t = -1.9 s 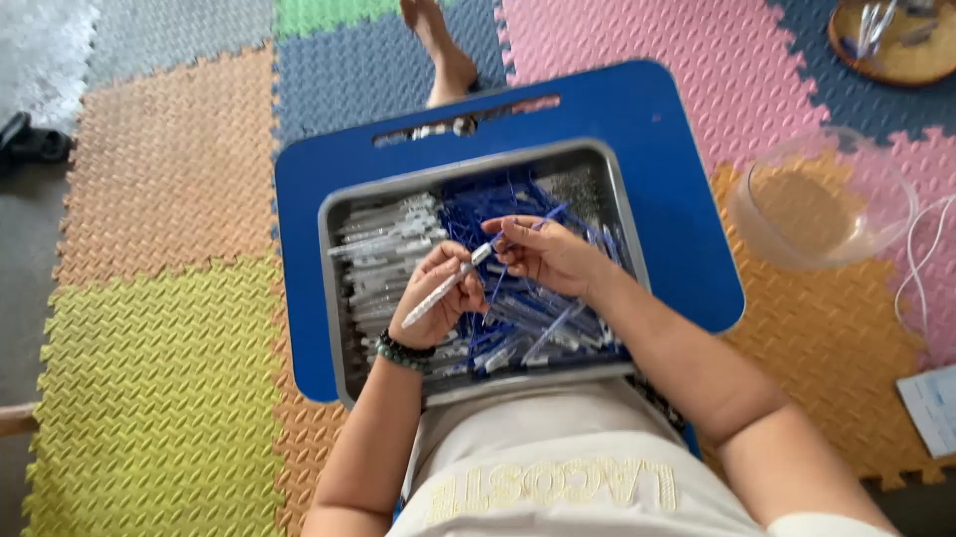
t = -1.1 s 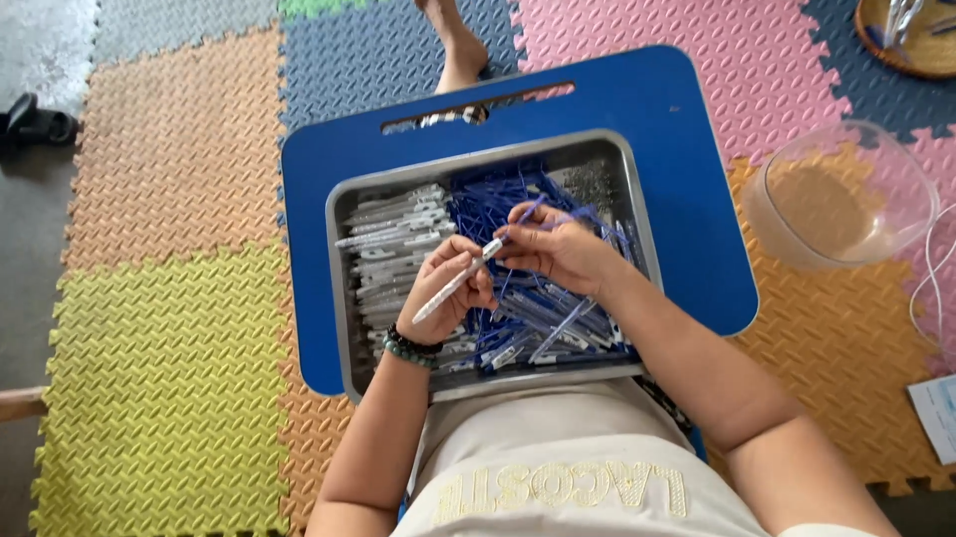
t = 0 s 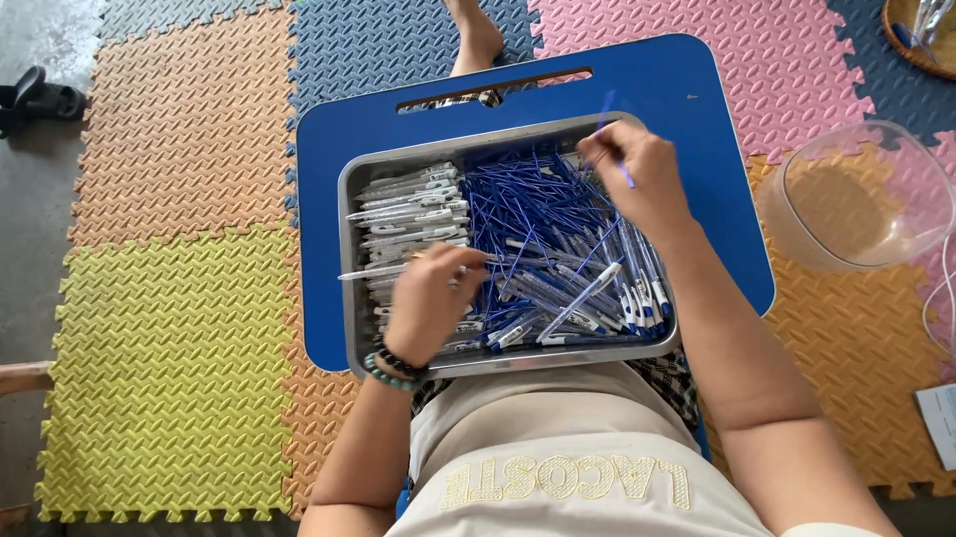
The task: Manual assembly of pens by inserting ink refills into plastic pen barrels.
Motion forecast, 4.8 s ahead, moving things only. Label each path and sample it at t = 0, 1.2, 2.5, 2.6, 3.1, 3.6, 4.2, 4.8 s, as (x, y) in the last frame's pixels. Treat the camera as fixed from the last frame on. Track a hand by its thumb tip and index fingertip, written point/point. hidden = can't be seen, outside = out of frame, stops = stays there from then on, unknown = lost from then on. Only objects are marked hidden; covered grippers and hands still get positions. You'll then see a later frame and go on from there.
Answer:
blue ink refill: (603, 122) (554, 200) (571, 231) (584, 213) (633, 158) hidden hidden hidden
clear pen barrel with white clip: (578, 301) (508, 249) (513, 257) (520, 265) (527, 293) (504, 274) (473, 262) (467, 269)
blue pen plunger: hidden hidden hidden (533, 215) (571, 171) hidden hidden hidden
blue ink refill: hidden hidden hidden hidden hidden hidden (521, 207) (549, 189)
left hand: (486, 270)/(490, 259) (508, 246)/(501, 208) (506, 248)/(501, 212) (516, 257)/(513, 218) (525, 288)/(533, 252) (497, 256)/(506, 225) (473, 235)/(488, 226) (459, 239)/(467, 211)
right hand: (573, 145)/(585, 153) (515, 217)/(527, 209) (529, 218)/(535, 211) (533, 199)/(538, 187) (598, 144)/(582, 147) (532, 185)/(525, 178) (542, 188)/(522, 195) (562, 173)/(552, 180)

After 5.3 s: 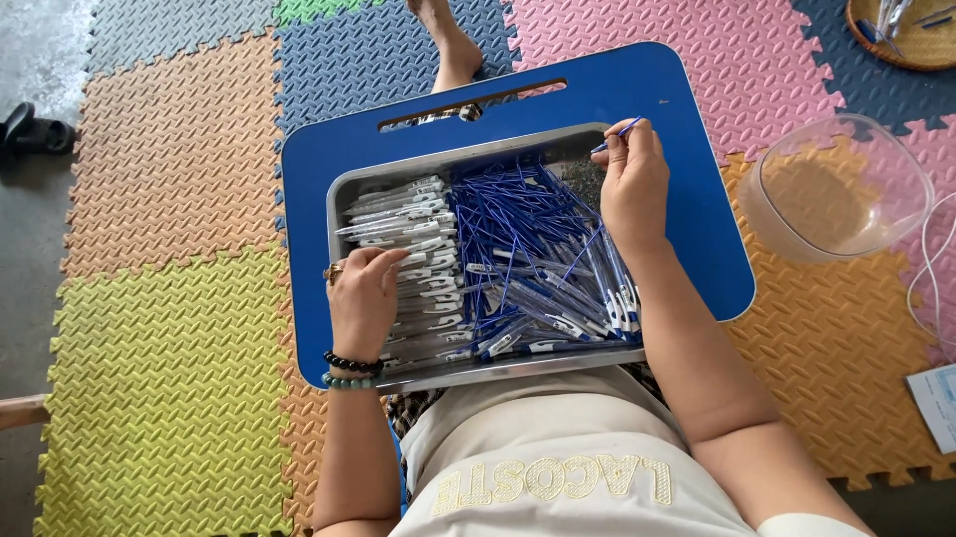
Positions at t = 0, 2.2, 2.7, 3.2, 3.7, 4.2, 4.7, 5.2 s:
blue ink refill: (617, 134) (642, 131) (638, 133) (637, 134) (639, 133) (679, 136) (635, 251) hidden
clear pen barrel with white clip: hidden hidden hidden hidden hidden hidden (472, 255) (479, 281)
right hand: (618, 134)/(607, 137) (651, 128)/(638, 128) (646, 129)/(633, 130) (646, 131)/(633, 131) (649, 132)/(636, 132) (681, 135)/(663, 126) (597, 242)/(597, 241) (573, 210)/(567, 208)

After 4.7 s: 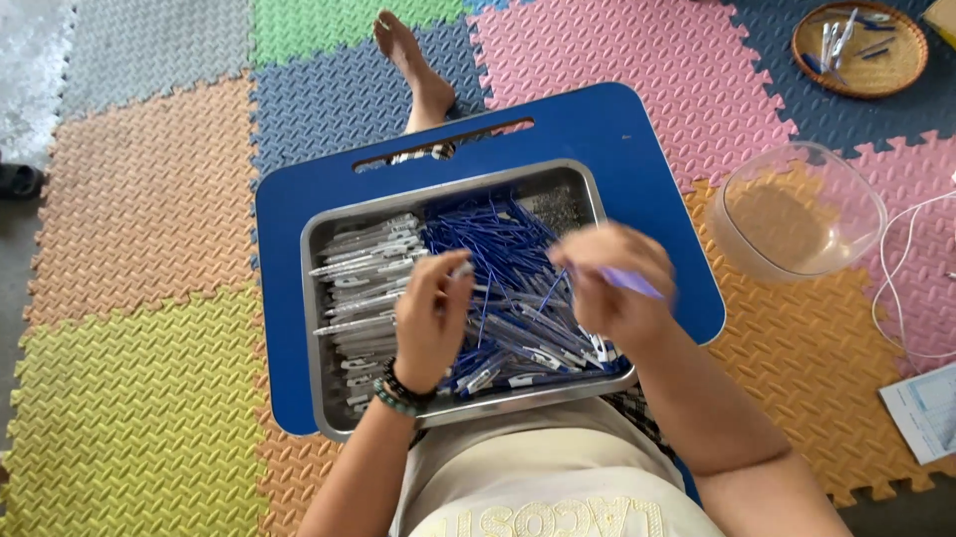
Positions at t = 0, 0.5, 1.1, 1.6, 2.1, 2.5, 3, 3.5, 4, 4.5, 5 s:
blue ink refill: (612, 274) hidden hidden (531, 226) (564, 232) (517, 266) (520, 266) (519, 236) hidden hidden hidden
clear pen barrel with white clip: (456, 277) (464, 302) (463, 289) (479, 295) (474, 293) (473, 289) (476, 285) (472, 287) (483, 301) stops
left hand: (466, 278)/(466, 256) (488, 315)/(471, 299) (479, 295)/(468, 273) (470, 287)/(476, 250) (469, 285)/(465, 245) (467, 284)/(460, 243) (471, 287)/(460, 247) (468, 280)/(461, 244) (480, 293)/(479, 255) stops
right hand: (576, 266)/(576, 265) (554, 232)/(548, 230) (529, 246)/(535, 250) (501, 240)/(504, 234) (517, 225)/(513, 223) (477, 270)/(483, 264) (479, 277)/(485, 270) (490, 255)/(494, 234) (478, 236)/(486, 243) (486, 234)/(491, 240) (494, 213)/(508, 225)

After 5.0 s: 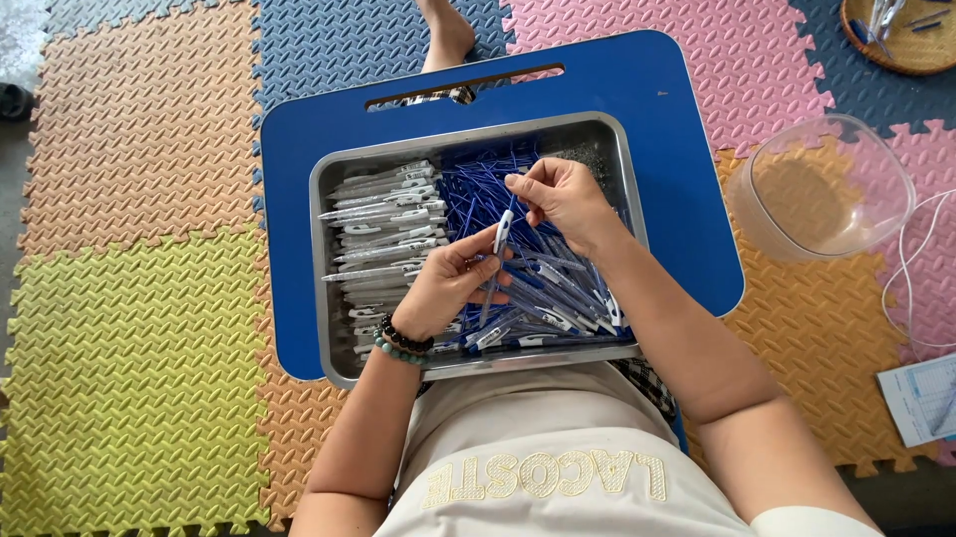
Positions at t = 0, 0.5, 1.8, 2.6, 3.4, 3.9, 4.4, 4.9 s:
clear pen barrel with white clip: (494, 265) (493, 263) (477, 283) (428, 283) hidden hidden hidden hidden
blue ink refill: hidden hidden (494, 218) (516, 195) (556, 161) (565, 160) (550, 191) (524, 223)
clear pen barrel with white clip: hidden hidden hidden hidden hidden hidden (488, 291) (486, 262)
left hand: (494, 260)/(499, 222) (491, 258)/(495, 222) (475, 267)/(482, 218) (431, 251)/(436, 223) (481, 314)/(473, 306) (473, 345)/(475, 321) (472, 274)/(484, 261) (436, 210)/(452, 202)
right hand: (511, 176)/(524, 190) (505, 187)/(507, 194) (500, 202)/(492, 213) (524, 186)/(516, 198) (546, 162)/(548, 182) (560, 159)/(557, 180) (529, 200)/(532, 198) (490, 249)/(498, 231)

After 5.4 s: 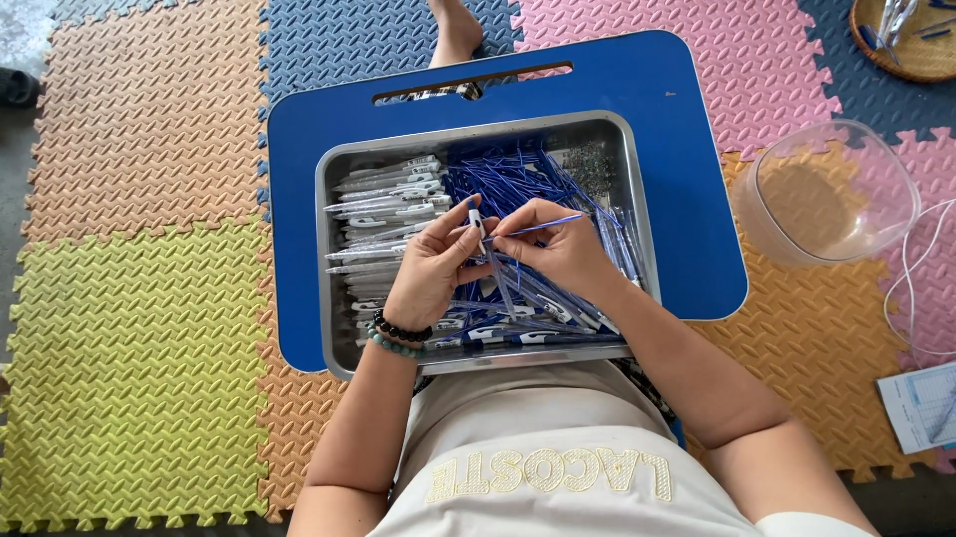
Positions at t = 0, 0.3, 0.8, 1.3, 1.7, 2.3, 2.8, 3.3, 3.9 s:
blue ink refill: (536, 227) (539, 230) (531, 256) (558, 211) (560, 203) hidden hidden hidden hidden
clear pen barrel with white clip: (491, 264) (491, 263) (492, 263) (496, 277) (492, 289) (472, 294) (459, 294) (456, 280) (386, 235)
blue ink refill: hidden hidden hidden hidden hidden hidden (516, 219) (517, 223) (613, 138)
left hand: (470, 230)/(472, 199) (475, 230)/(474, 196) (481, 233)/(475, 201) (487, 239)/(495, 225) (495, 249)/(504, 240) (474, 248)/(482, 224) (471, 246)/(489, 241) (467, 247)/(484, 245) (396, 231)/(401, 215)
right hand: (497, 242)/(506, 233) (497, 248)/(510, 241) (494, 250)/(503, 250) (507, 212)/(509, 210) (511, 209)/(509, 212) (503, 214)/(514, 177) (536, 186)/(521, 199) (525, 207)/(518, 218) (594, 145)/(595, 154)

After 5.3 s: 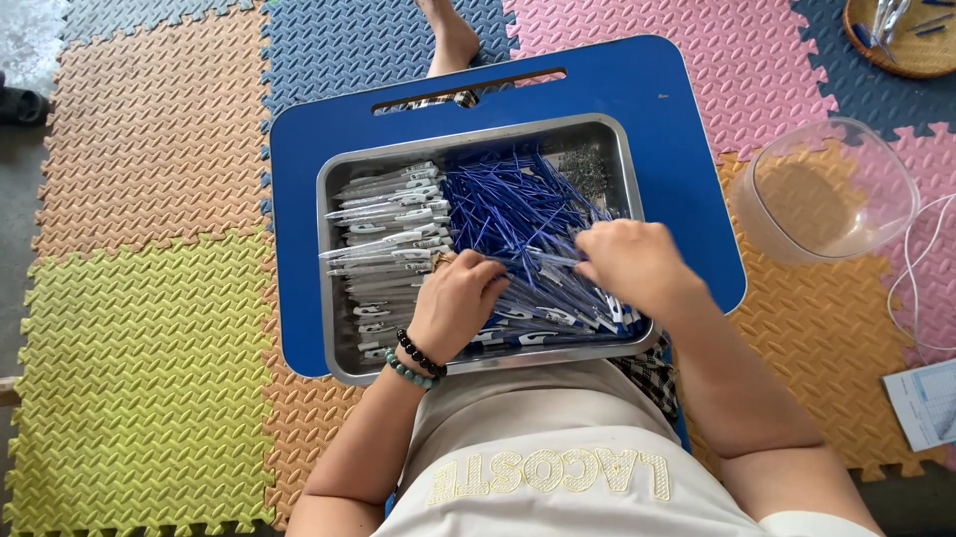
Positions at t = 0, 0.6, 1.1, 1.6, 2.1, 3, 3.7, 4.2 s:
blue ink refill: (575, 263) (551, 267) (550, 205) (555, 219) (553, 228) hidden hidden hidden
clear pen barrel with white clip: hidden (512, 262) (498, 271) (497, 266) (498, 267) (498, 269) (516, 304) (514, 323)
blue pen plunger: hidden hidden hidden hidden hidden hidden (601, 176) (626, 152)
left hand: (504, 282)/(502, 273) (494, 253)/(494, 229) (491, 252)/(498, 221) (487, 255)/(495, 223) (491, 256)/(496, 220) (492, 258)/(498, 224) (514, 293)/(530, 257) (511, 312)/(531, 255)
right hand: (587, 268)/(591, 256) (550, 284)/(555, 284) (513, 234)/(520, 220) (508, 238)/(518, 228) (502, 246)/(515, 240) (521, 244)/(529, 179) (627, 146)/(606, 150) (652, 125)/(632, 129)

